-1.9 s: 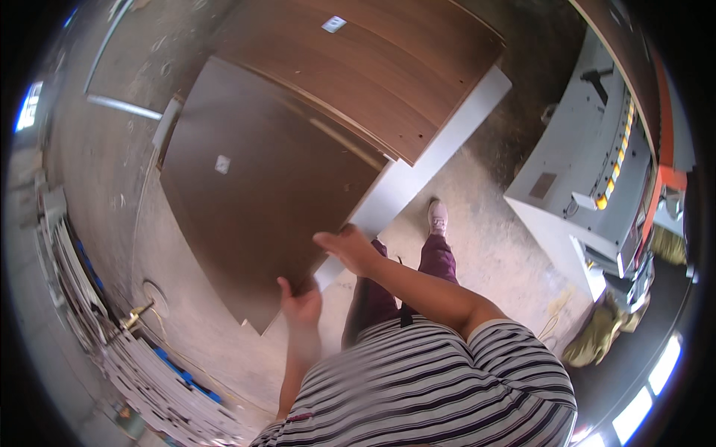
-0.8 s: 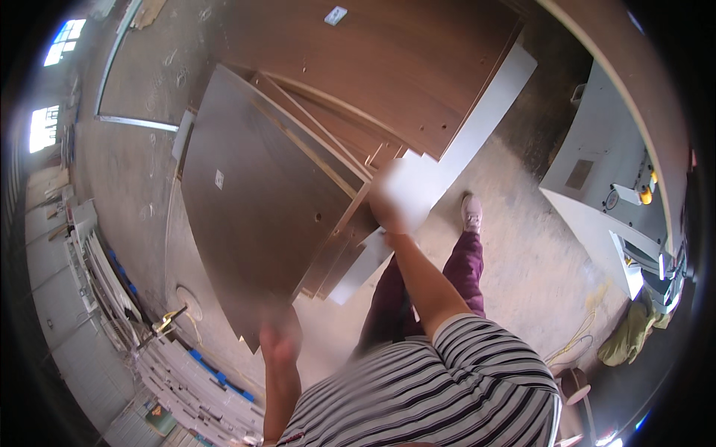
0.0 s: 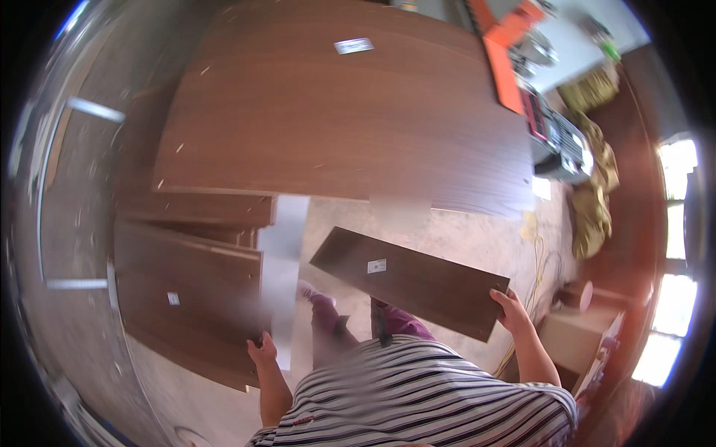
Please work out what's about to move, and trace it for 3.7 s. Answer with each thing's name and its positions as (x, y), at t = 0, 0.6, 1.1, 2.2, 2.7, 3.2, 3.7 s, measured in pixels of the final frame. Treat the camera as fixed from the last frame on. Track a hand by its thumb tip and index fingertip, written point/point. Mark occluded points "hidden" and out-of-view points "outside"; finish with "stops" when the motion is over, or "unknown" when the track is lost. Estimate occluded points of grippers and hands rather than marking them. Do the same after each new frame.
brown wooden panel with label: (196, 302) (164, 292) (164, 292) (164, 292) (164, 292) hidden hidden
small narrow brown board: (408, 282) (451, 229) (471, 193) hidden hidden (463, 210) (463, 210)
notched brown panel with label: (347, 117) (347, 117) (355, 128) (305, 191) (266, 217) (201, 262) (199, 273)
left hand: (246, 337)/(254, 329) (267, 205)/(281, 196) (287, 172)/(294, 165) (296, 316)/(293, 304) (262, 318)/(261, 311) (244, 358)/(242, 357) (260, 340)/(260, 337)
right hand: (491, 290)/(487, 285) (472, 228)/(472, 232) (490, 183)/(482, 188) (485, 165)/(486, 182) (359, 160)/(365, 170) (260, 301)/(263, 302) (274, 309)/(278, 310)

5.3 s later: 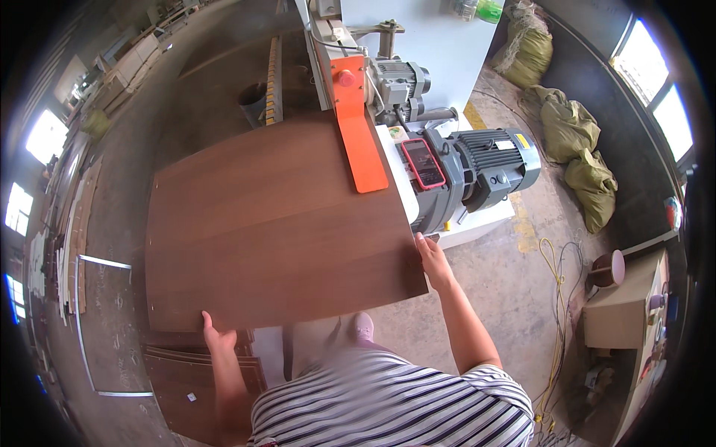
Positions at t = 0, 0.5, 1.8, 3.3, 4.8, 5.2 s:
large plain brown panel: (285, 229) (231, 303) (129, 356) (135, 364) stops
pair of long brown panels: hidden hidden (142, 149) (142, 149) (259, 236) (231, 281)
left hand: (202, 311)/(214, 305) (208, 357)/(220, 348) (203, 352)/(207, 349) (267, 371)/(270, 374) (200, 309)/(209, 305) (192, 340)/(202, 335)
right hand: (421, 235)/(413, 244) (421, 282)/(413, 287) (231, 321)/(234, 324) (372, 327)/(373, 327) (400, 239)/(426, 222) (372, 287)/(380, 288)

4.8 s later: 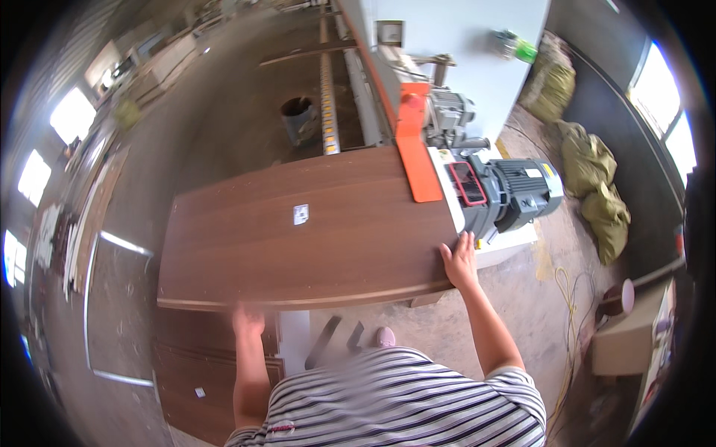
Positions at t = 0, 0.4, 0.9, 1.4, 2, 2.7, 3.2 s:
pair of long brown panels: (308, 235) (270, 276) (262, 278) (228, 269) (219, 273) stops
left hand: (235, 298)/(245, 296) (217, 329)/(228, 326) (212, 329)/(225, 327) (209, 318)/(219, 322) (303, 363)/(305, 364) (283, 357)/(281, 353) (296, 341)/(294, 341)
right hand: (445, 248)/(467, 235) (420, 288)/(424, 291) (367, 295)/(369, 300) (293, 300)/(293, 299) (373, 339)/(376, 340) (388, 325)/(389, 324) (418, 316)/(421, 315)

